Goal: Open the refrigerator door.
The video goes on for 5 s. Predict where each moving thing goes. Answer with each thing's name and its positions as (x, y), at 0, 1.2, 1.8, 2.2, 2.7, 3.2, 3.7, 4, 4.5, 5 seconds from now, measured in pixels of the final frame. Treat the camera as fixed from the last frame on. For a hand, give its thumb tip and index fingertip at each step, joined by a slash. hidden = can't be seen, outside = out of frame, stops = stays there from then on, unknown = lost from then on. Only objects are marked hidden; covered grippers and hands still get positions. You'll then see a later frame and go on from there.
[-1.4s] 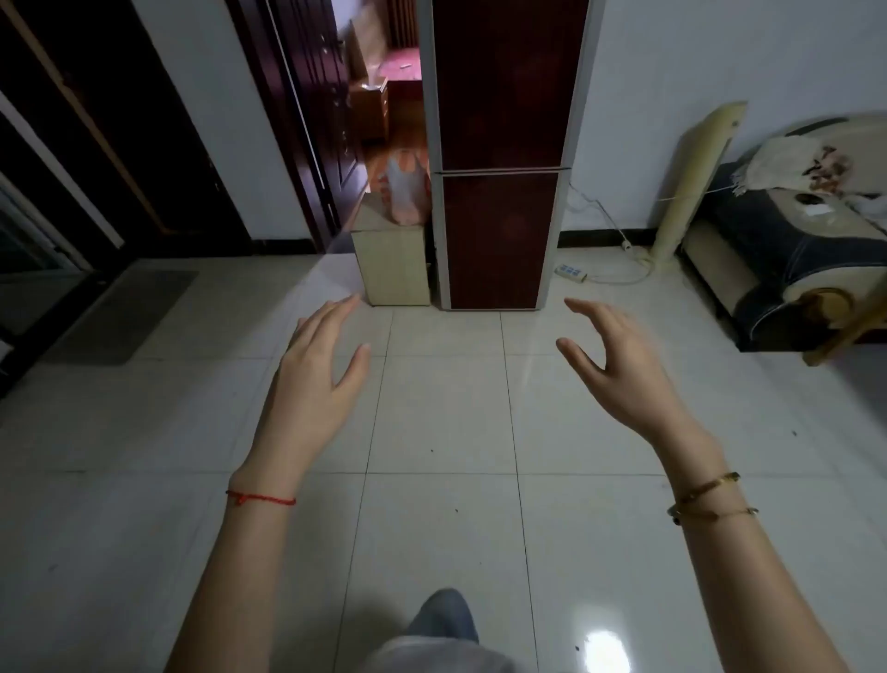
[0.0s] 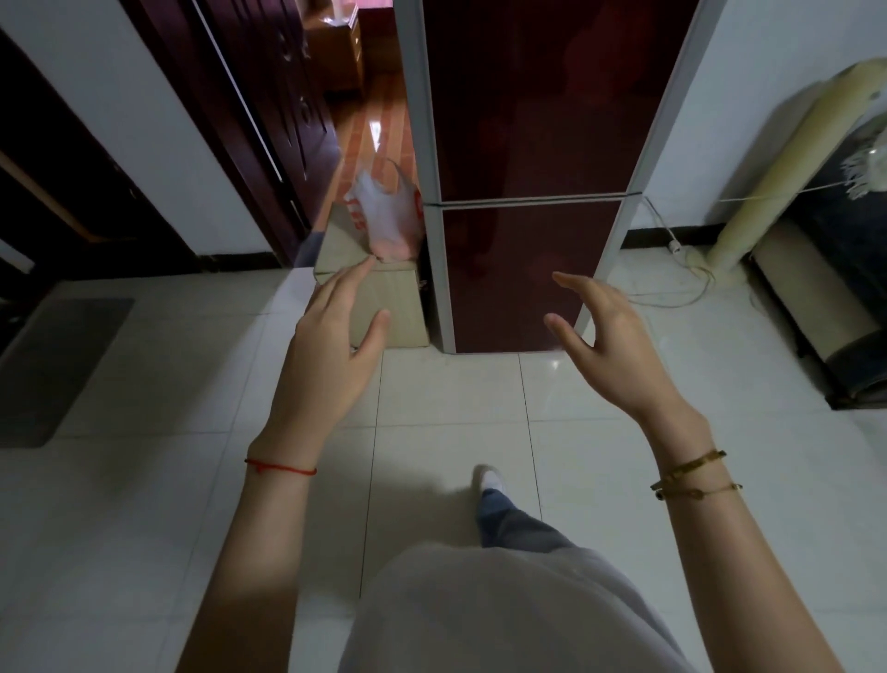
maroon upper refrigerator door: (547, 94) (547, 94) (547, 94) (547, 94) outside outside outside (597, 11) (651, 32) (751, 14)
left hand: (382, 310)/(372, 257) (341, 111)/(332, 78) (364, 83)/(355, 53) (389, 42)/(373, 15) (408, 25)/(408, 4) (400, 46)/(403, 30) (408, 82)/(415, 65) (428, 110)/(446, 87) (480, 66)/(493, 19) (602, 89)/(623, 29)
right hand: (549, 316)/(556, 277) (435, 109)/(445, 88) (425, 69)/(434, 42) outside outside outside (408, 15)/outside (452, 50)/outside (554, 78)/outside (754, 107)/(849, 9)

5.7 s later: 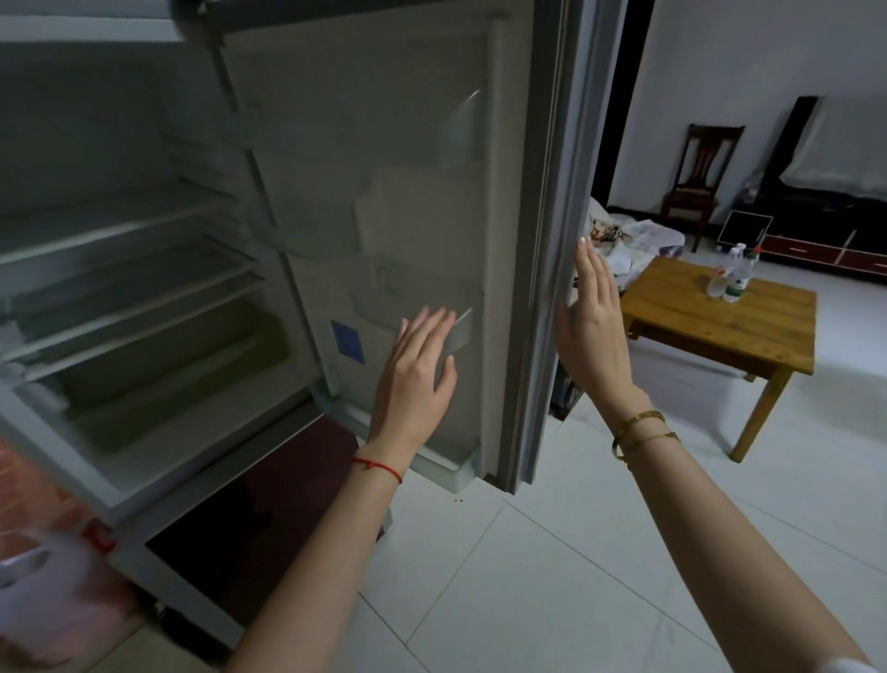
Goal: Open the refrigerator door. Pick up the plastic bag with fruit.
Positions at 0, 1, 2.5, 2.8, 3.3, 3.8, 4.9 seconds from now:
maroon upper refrigerator door: (402, 243) (412, 198) (474, 194) (474, 194) (474, 194) (474, 194) hidden
left hand: (445, 354)/(446, 311) (521, 264)/(530, 235) (481, 289)/(458, 256) (429, 361)/(400, 332) (286, 563)/(240, 544) outside outside
right hand: (567, 295)/(585, 244) (566, 191)/(569, 180) (540, 240)/(532, 210) (494, 293)/(477, 264) (378, 401)/(355, 381) (205, 513)/(181, 490) outside

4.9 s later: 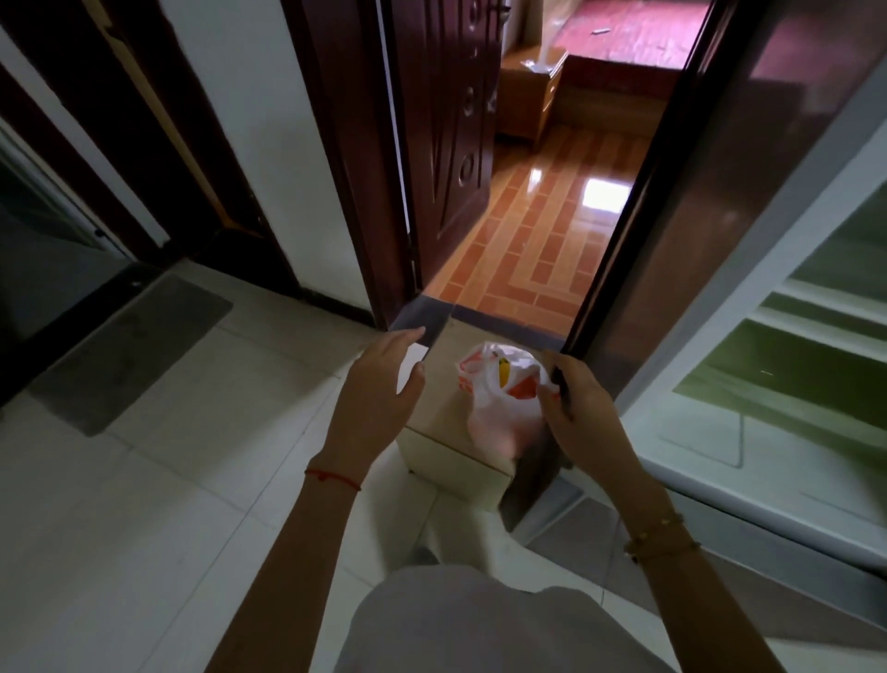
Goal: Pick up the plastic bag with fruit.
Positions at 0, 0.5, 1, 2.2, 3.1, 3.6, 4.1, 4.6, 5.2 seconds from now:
white plastic bag with red print: (503, 400) (503, 400) (509, 399) (501, 399) (500, 390) (493, 407) (458, 413) (483, 504) (674, 620)
yellow apple: hidden hidden hidden (496, 358) hidden hidden (439, 393) hidden hidden
left hand: (418, 360)/(419, 329) (459, 318)/(468, 306) (504, 355)/(509, 340) (485, 376)/(486, 358) (503, 314)/(495, 318) (500, 315)/(501, 323) (455, 321)/(459, 330) (477, 389)/(481, 393) (756, 525)/(767, 525)
right hand: (543, 384)/(540, 357) (542, 338)/(551, 319) (534, 354)/(540, 344) (519, 368)/(511, 367) (524, 318)/(532, 321) (506, 322)/(509, 325) (495, 356)/(498, 355) (576, 496)/(586, 486) outside

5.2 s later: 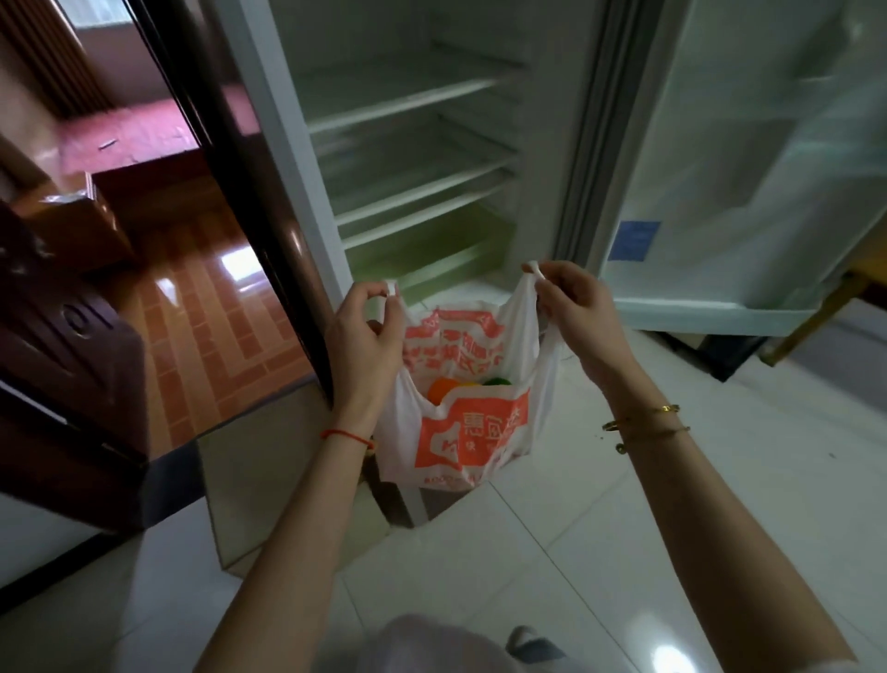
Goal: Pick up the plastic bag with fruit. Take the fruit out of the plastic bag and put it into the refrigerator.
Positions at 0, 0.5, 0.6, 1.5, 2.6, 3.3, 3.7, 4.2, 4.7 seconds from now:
white plastic bag with red print: (462, 398) (498, 298) (493, 285) (480, 251) (486, 298) (500, 278) (498, 273) stops
yellow apple: hidden hidden hidden (483, 255) (481, 300) (481, 301) (478, 306) (472, 238) (453, 137)
large round orange: hidden hidden hidden (462, 266) (458, 312) stops
small flat orange: hidden hidden hidden (469, 237) (463, 270) stops
left hand: (397, 295)/(399, 291) (431, 212)/(424, 197) (431, 203)/(421, 187) (416, 222)/(399, 194) (465, 328)/(422, 256) (451, 303)/(428, 233) (452, 297)/(422, 227) (446, 283)/(410, 221) (444, 281)/(403, 224)
right hand: (539, 278)/(525, 271) (551, 195)/(539, 168) (542, 185)/(529, 158) (516, 178)/(509, 178) (524, 305)/(509, 249) (496, 304)/(471, 277) (486, 311)/(464, 287) (476, 248)/(471, 227) (454, 159)/(456, 112)

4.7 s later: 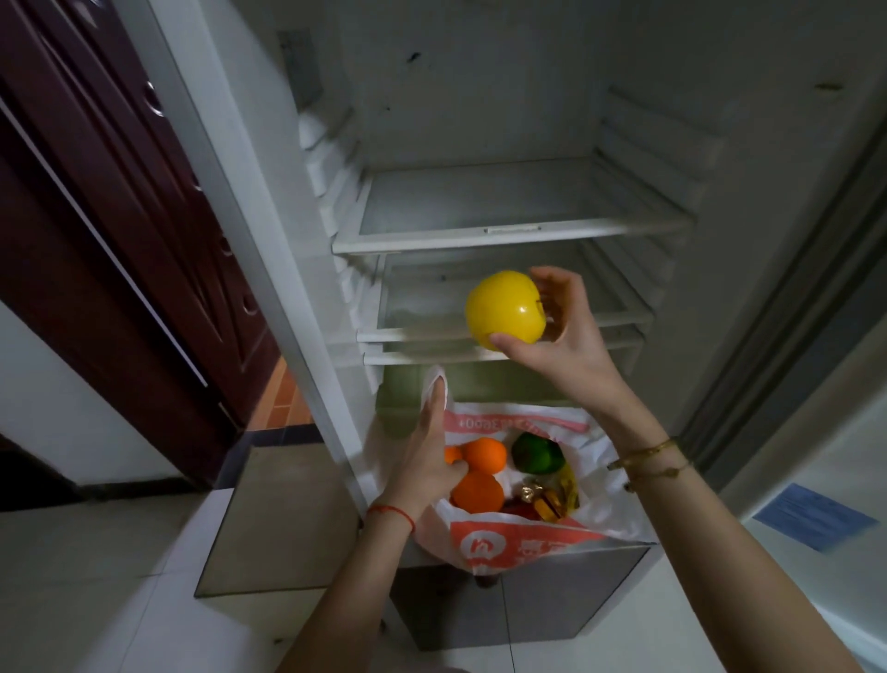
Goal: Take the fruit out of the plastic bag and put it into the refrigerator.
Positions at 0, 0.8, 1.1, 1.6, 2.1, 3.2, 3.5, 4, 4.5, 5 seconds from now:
white plastic bag with red print: (527, 486) (525, 482) (525, 481) (536, 485) (545, 486) (533, 483) (546, 482) (544, 478) (536, 477) (551, 482)
yellow apple: (504, 309) (402, 189) stops
large round orange: (477, 494) (477, 494) (477, 494) (477, 494) (480, 495) (518, 341) (511, 204) (469, 166) (468, 186) (468, 186)
left hand: (464, 457)/(436, 372) (470, 448)/(432, 367) (467, 447)/(432, 368) (461, 455)/(429, 371) (466, 464)/(427, 384) (475, 444)/(432, 357) (474, 440)/(438, 354) (485, 432)/(438, 346) (480, 434)/(434, 348) (470, 452)/(435, 367)
right hand: (492, 339)/(530, 273) (387, 208)/(420, 157) (388, 216)/(426, 156) (487, 355)/(488, 364) (472, 493)/(497, 461) (505, 372)/(522, 304) (491, 247)/(527, 160) (453, 195)/(488, 128) (466, 204)/(511, 145) (474, 484)/(497, 484)

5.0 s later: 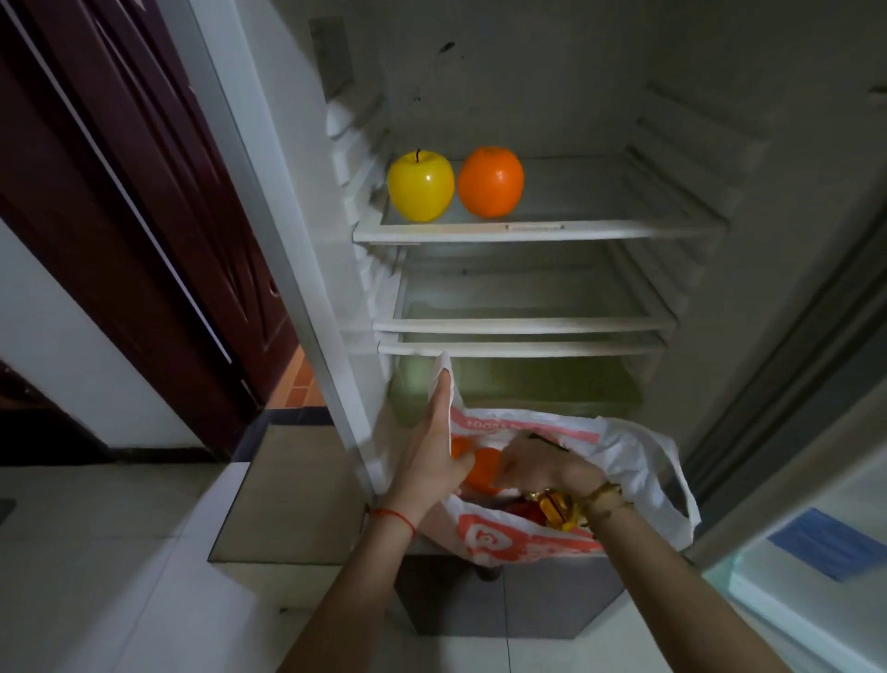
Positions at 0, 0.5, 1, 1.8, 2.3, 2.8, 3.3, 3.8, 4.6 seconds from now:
white plastic bag with red print: (554, 486) (550, 482) (543, 487) (553, 487) (547, 484) (548, 487) (549, 500) (546, 501) (513, 494)
small flat orange: (484, 470) (477, 465) (492, 431) (582, 195) (557, 188) stops
yellow-brown pear: hidden hidden hidden hidden hidden hidden (466, 529) (470, 512) (463, 289)
left hand: (475, 449)/(446, 362) (468, 452)/(435, 372) (469, 450)/(443, 361) (490, 436)/(459, 341) (474, 431)/(447, 338) (470, 451)/(445, 367) (467, 478)/(445, 395) (470, 469)/(432, 384) (456, 450)/(430, 362)
right hand: (477, 481)/(501, 483) (461, 481)/(492, 433) (494, 435)/(494, 417) (554, 225)/(609, 182) (532, 203)/(590, 173) (502, 402)/(506, 422) (460, 526)/(459, 517) (463, 509)/(471, 488) (458, 319)/(462, 266)

